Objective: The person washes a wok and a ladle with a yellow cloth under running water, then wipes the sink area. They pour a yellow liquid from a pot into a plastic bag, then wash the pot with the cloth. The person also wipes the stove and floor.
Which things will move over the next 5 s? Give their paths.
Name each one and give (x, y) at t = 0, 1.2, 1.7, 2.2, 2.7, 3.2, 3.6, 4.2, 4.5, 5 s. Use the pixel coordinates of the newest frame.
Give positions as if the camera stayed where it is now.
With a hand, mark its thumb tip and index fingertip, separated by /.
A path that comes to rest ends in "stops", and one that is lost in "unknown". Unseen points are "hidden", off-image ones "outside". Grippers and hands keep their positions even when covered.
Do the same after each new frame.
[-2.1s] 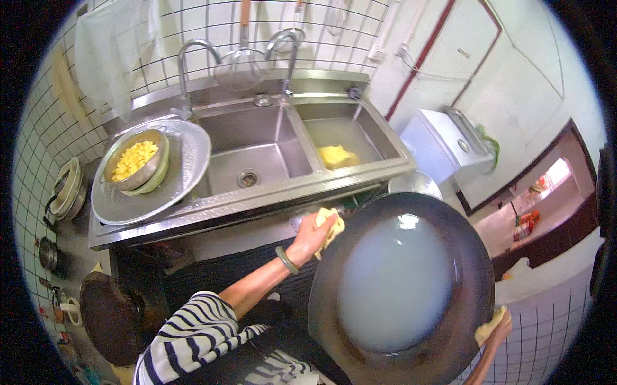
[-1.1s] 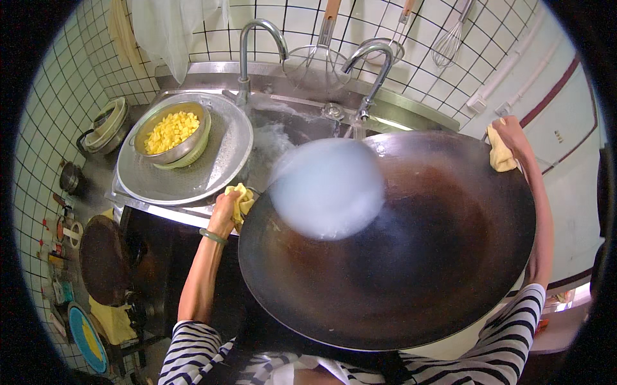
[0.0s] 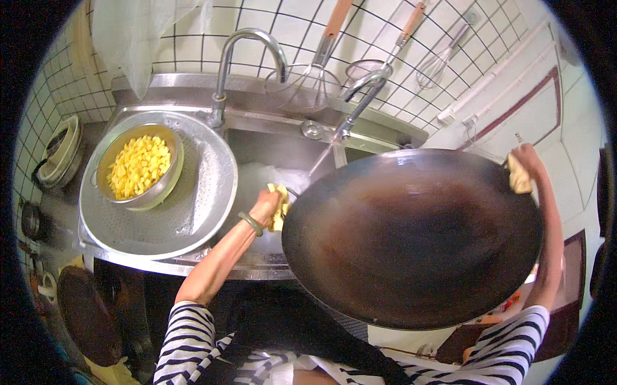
large dark wok: (413, 238) (405, 208) (405, 208) (405, 208) (405, 208) (402, 207) (400, 209) (399, 209) (399, 209) (396, 214)
bright yellow cloth: (279, 205) (352, 98) (347, 136) (353, 141) (375, 170) (332, 200) (331, 197) (328, 196) (326, 196) (323, 199)
darker yellow cloth: (519, 174) (479, 182) (469, 175) (460, 188) (402, 190) (393, 208) (374, 215) (393, 193) (379, 156) (416, 225)
curved chrome faucet: (369, 89) (374, 81) (394, 94) stops
left hand: (281, 192)/(286, 196) (359, 92)/(348, 87) (340, 140)/(343, 132) (364, 148)/(357, 137) (372, 165)/(372, 166) (337, 192)/(333, 197) (335, 194)/(334, 197) (333, 193)/(330, 198) (331, 192)/(327, 196) (326, 192)/(322, 195)
right hand: (514, 149)/(518, 152) (489, 170)/(488, 169) (482, 163)/(478, 161) (472, 176)/(468, 175) (404, 179)/(396, 161) (395, 221)/(393, 208) (368, 230)/(363, 213) (383, 206)/(380, 191) (383, 172)/(376, 161) (414, 238)/(410, 223)

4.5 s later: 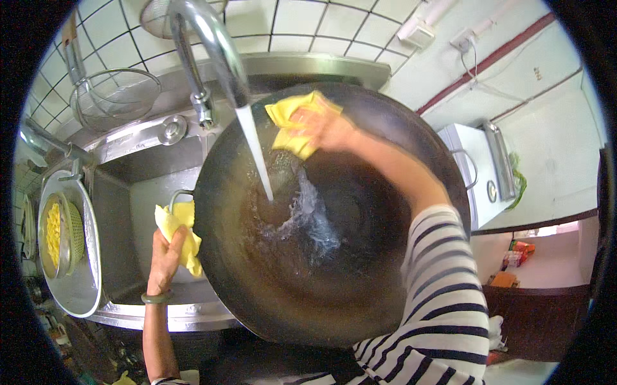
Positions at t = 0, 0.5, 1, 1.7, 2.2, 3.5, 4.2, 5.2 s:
large dark wok: (330, 214) (327, 221) (333, 216) (329, 228) (326, 226) (323, 227) stops
bright yellow cloth: (181, 234) (192, 230) (207, 217) (187, 226) (178, 228) (196, 234) (165, 197) (165, 146)
darker yellow cloth: (300, 122) (378, 222) (257, 231) (351, 165) (333, 120) (270, 169) (327, 112) (224, 215)
left hand: (184, 228)/(188, 229) (190, 221)/(193, 221) (203, 209)/(201, 207) (186, 217)/(189, 220) (178, 219)/(181, 223) (192, 225)/(196, 225) (170, 187)/(165, 193) (164, 137)/(167, 135)
right hand: (311, 146)/(293, 132) (374, 243)/(367, 220) (253, 250)/(252, 237) (337, 193)/(338, 170) (353, 142)/(334, 132) (275, 200)/(270, 182) (315, 135)/(311, 113) (220, 216)/(217, 191)

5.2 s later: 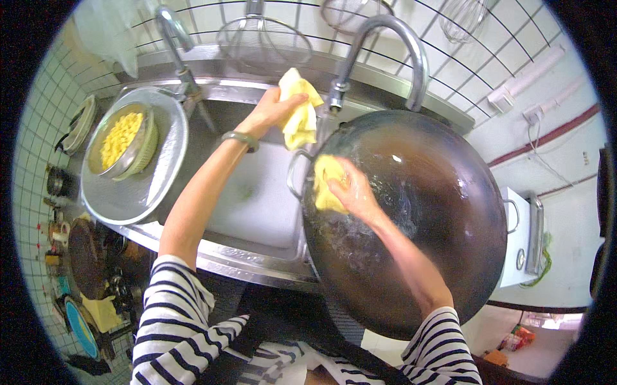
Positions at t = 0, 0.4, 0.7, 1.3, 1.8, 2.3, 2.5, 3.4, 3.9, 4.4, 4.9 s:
large dark wok: (404, 224) (404, 224) (404, 224) (404, 224) (404, 224) (404, 224) (424, 249) (435, 273) (440, 346) hidden outside
bright yellow cloth: (300, 108) (250, 158) (265, 174) (267, 161) (270, 147) (259, 199) (288, 215) (286, 216) (285, 240) (330, 265) (331, 332)
darker yellow cloth: (330, 183) (249, 117) (243, 138) (281, 148) (323, 129) (541, 221) (517, 235) (574, 219) hidden hidden hidden
left hand: (306, 100)/(302, 101) (247, 134)/(264, 129) (262, 151)/(271, 142) (294, 158)/(293, 157) (294, 164)/(289, 134) (270, 184)/(255, 173) (293, 212)/(292, 201) (284, 205)/(283, 206) (287, 231)/(293, 234) (332, 264)/(336, 265) (343, 337)/(346, 331)
right hand: (328, 182)/(330, 162) (246, 106)/(255, 106) (239, 127)/(232, 114) (256, 119)/(267, 132) (332, 84)/(337, 95) (552, 204)/(546, 218) (532, 223)/(519, 222) (584, 200)/(585, 190) unknown

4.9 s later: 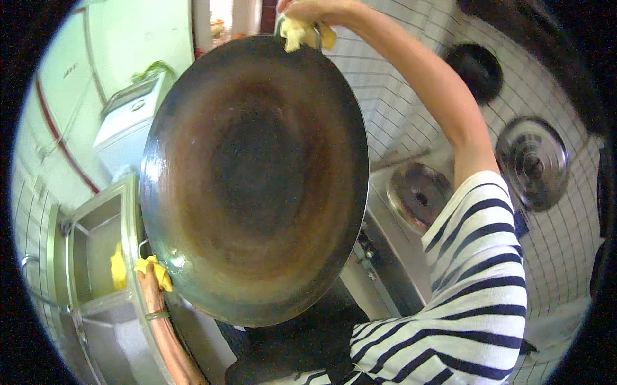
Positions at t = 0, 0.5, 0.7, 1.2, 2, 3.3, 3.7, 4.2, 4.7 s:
large dark wok: (255, 181) (405, 207) (385, 240) (344, 274) (335, 255) (339, 248) (331, 259) (343, 251) (394, 237)
bright yellow cloth: (155, 272) (255, 170) (245, 170) (222, 185) (333, 195) (411, 230) (378, 297) (323, 357) (408, 378)
darker yellow cloth: (307, 34) (482, 176) (475, 232) (445, 282) (342, 250) (254, 176) (241, 176) (255, 164) (231, 302)
long metal spatula ladle: hidden (396, 382) (396, 382) (396, 382) (396, 382) (396, 382) (396, 382) (396, 382) (426, 354)
left hand: (150, 263)/(152, 261) (262, 166)/(260, 163) (252, 164)/(254, 161) (230, 177)/(233, 175) (297, 187)/(317, 201) (255, 164)/(254, 168) (254, 153)/(252, 158) (251, 150)/(252, 159) (217, 288)/(216, 284)
right hand: (288, 17)/(288, 23) (481, 161)/(479, 151) (481, 213)/(482, 204) (455, 268)/(457, 259) (375, 221)/(376, 189) (389, 231)/(392, 226) (384, 299)/(376, 293) (336, 361)/(324, 347) (409, 353)/(419, 347)

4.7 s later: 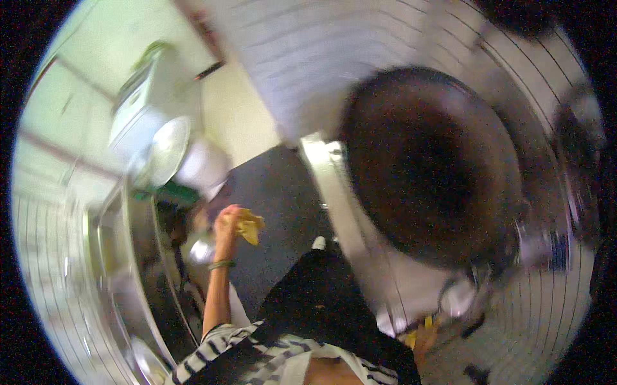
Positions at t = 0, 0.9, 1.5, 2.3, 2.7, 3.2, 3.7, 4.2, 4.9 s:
bright yellow cloth: (418, 333) (238, 234) (153, 297) (124, 258) (131, 254) (150, 280) (163, 280) (147, 283) (166, 272)
darker yellow cloth: (248, 225) (165, 322) (203, 339) stops
long metal spatula ladle: (443, 310) (224, 219) (148, 295) (153, 300) (153, 292) (168, 289) (155, 299) (154, 291) (158, 279)
left hand: (235, 211)/(236, 209) (172, 320)/(169, 321) (164, 305)/(164, 306) (163, 300)/(166, 302) (165, 295)/(169, 299) (179, 293)/(180, 296) (163, 302)/(170, 301) (162, 294)/(164, 292) (163, 282)/(162, 276)
right hand: (427, 304)/(439, 300) (243, 242)/(237, 232) (141, 292)/(149, 293) (116, 263)/(118, 258) (127, 258)/(122, 256) (151, 290)/(153, 290) (150, 266)/(153, 274) (150, 283)/(145, 280) (155, 269)/(161, 271)

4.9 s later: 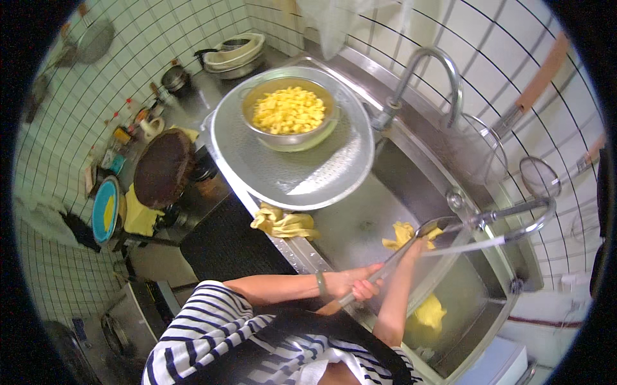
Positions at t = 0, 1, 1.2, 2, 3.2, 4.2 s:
bright yellow cloth: (409, 237) (383, 261) (420, 274) (453, 285) (456, 241) hidden
long metal spatula ladle: (390, 262) (406, 250) (425, 259) (407, 251) (374, 254) (171, 325)
left hand: (380, 265)/(378, 281) (406, 295)/(394, 304) (416, 248)/(411, 264) (414, 225)/(413, 228) (364, 264)/(362, 255) (175, 327)/(169, 321)
right hand: (424, 235)/(418, 232) (400, 255)/(406, 248) (417, 277)/(419, 270) (458, 280)/(471, 264) (480, 223)/(472, 230) (460, 264)/(462, 257)

